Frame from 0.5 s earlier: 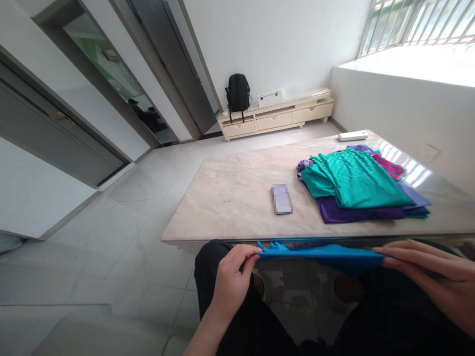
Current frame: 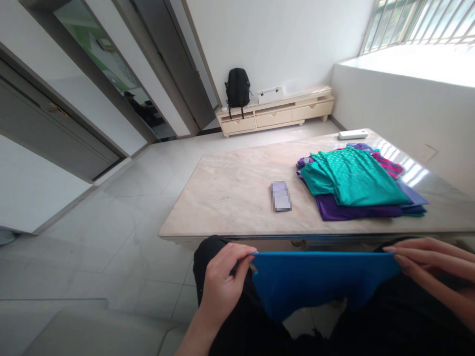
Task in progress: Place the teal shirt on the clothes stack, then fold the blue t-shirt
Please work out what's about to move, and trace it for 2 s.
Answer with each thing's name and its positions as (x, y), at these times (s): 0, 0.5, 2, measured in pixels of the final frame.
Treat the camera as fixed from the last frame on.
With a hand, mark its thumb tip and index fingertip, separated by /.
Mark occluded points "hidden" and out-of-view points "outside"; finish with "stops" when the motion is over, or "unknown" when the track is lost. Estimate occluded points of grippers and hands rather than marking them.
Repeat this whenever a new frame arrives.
blue t-shirt: (321, 277) (322, 269) (312, 324)
left hand: (251, 257)/(258, 256) (248, 258)/(255, 257) (339, 308)/(321, 287)

